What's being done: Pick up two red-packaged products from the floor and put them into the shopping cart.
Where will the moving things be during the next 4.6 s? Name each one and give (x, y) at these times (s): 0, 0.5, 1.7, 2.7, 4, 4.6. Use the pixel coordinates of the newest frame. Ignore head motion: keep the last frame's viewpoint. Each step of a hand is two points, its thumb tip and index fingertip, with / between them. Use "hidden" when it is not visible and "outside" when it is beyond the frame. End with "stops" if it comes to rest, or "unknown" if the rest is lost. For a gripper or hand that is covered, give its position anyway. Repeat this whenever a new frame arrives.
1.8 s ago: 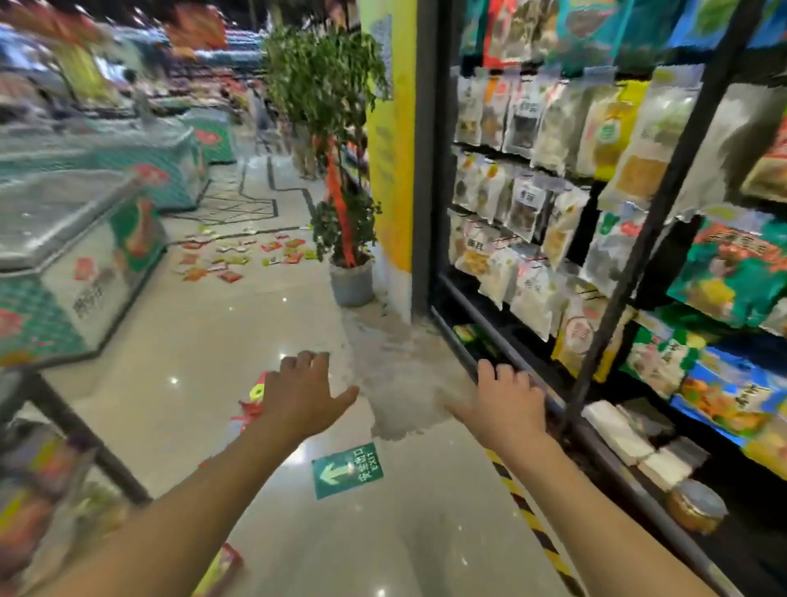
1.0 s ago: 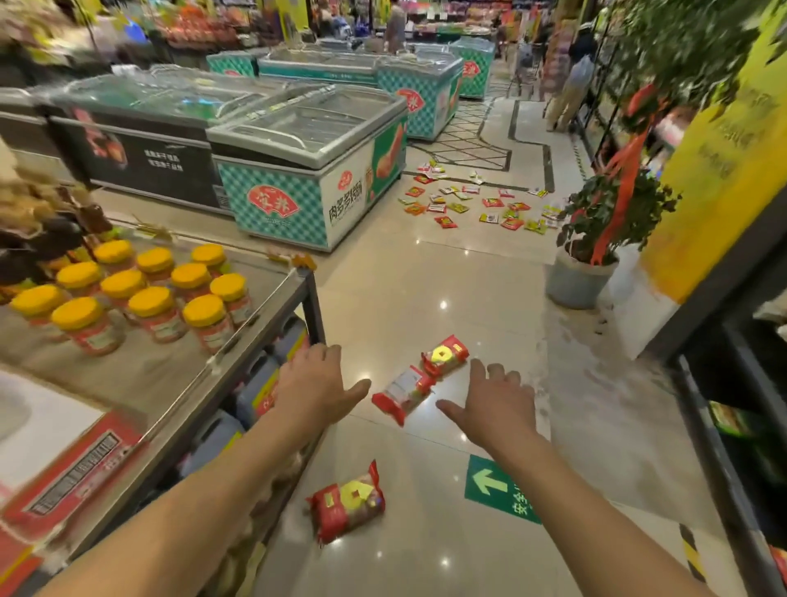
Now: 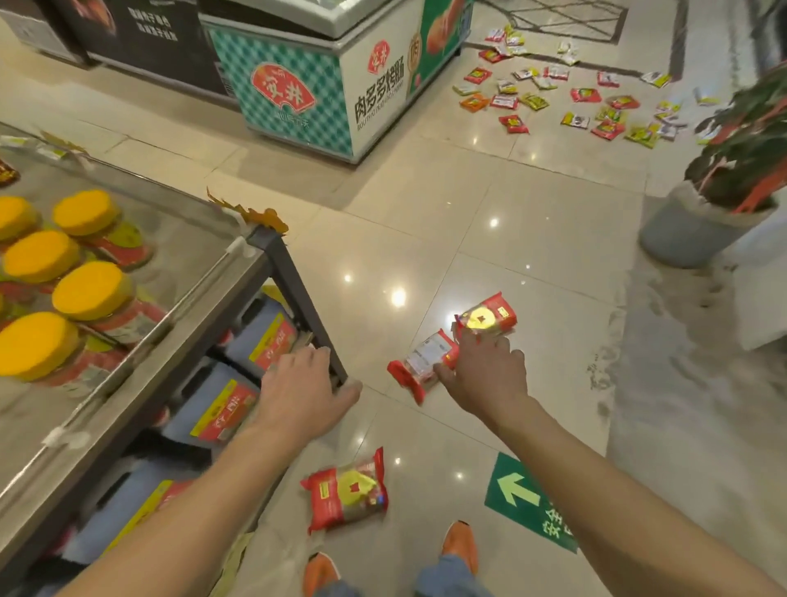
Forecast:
red pack of paper cups: (347, 491) (347, 491) (347, 490) (367, 412) (405, 370) (452, 254)
red pack of paper cups: (424, 363) (424, 363) (424, 363) (426, 365) (476, 369) (704, 322)
left hand: (360, 376)/(327, 362) (379, 389)/(360, 366) (361, 485)/(359, 466) (367, 397)/(362, 388) (403, 341)/(397, 343) (452, 193)/(447, 180)
right hand: (436, 358)/(467, 326) (415, 364)/(438, 350) (411, 388)/(429, 377) (427, 356)/(451, 369) (474, 372)/(498, 354) (688, 315)/(779, 264)

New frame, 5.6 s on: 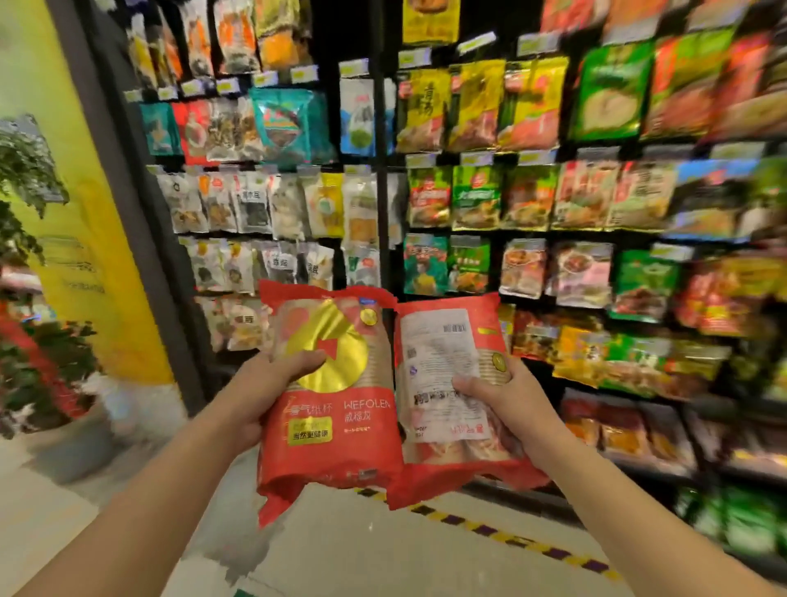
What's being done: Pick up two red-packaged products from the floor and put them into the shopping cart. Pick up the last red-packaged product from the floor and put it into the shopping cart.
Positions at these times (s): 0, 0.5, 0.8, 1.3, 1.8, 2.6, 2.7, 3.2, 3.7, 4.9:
red pack of paper cups: (327, 391) (707, 411) outside outside hidden hidden hidden hidden hidden hidden
red pack of paper cups: (455, 388) outside outside hidden hidden hidden hidden hidden hidden hidden
left hand: (326, 355)/(318, 352) (711, 376)/(694, 373) outside outside unknown
right hand: (450, 384)/(470, 360) outside outside unknown

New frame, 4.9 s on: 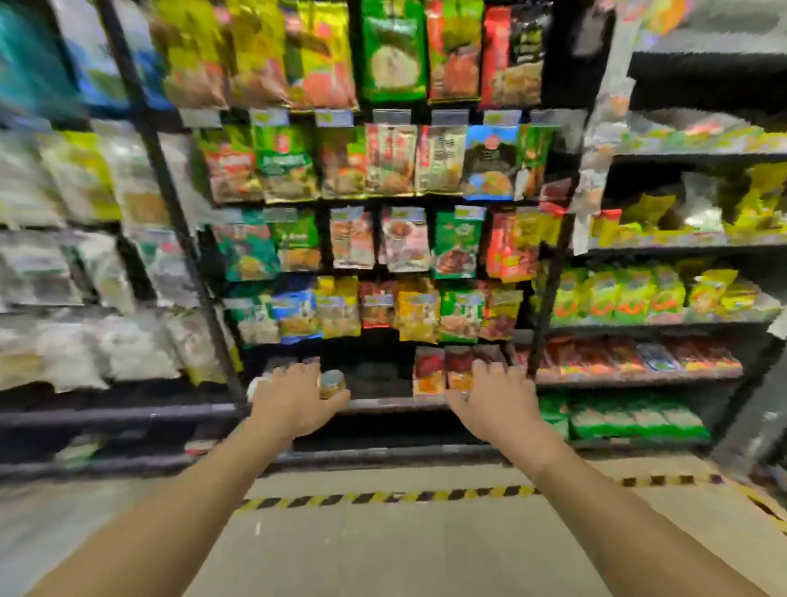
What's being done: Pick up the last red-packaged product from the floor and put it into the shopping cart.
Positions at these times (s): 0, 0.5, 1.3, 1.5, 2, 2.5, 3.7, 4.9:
left hand: (353, 386)/(317, 362) outside unknown
right hand: (444, 387)/(479, 365) (85, 448)/(127, 411) outside outside outside outside outside outside

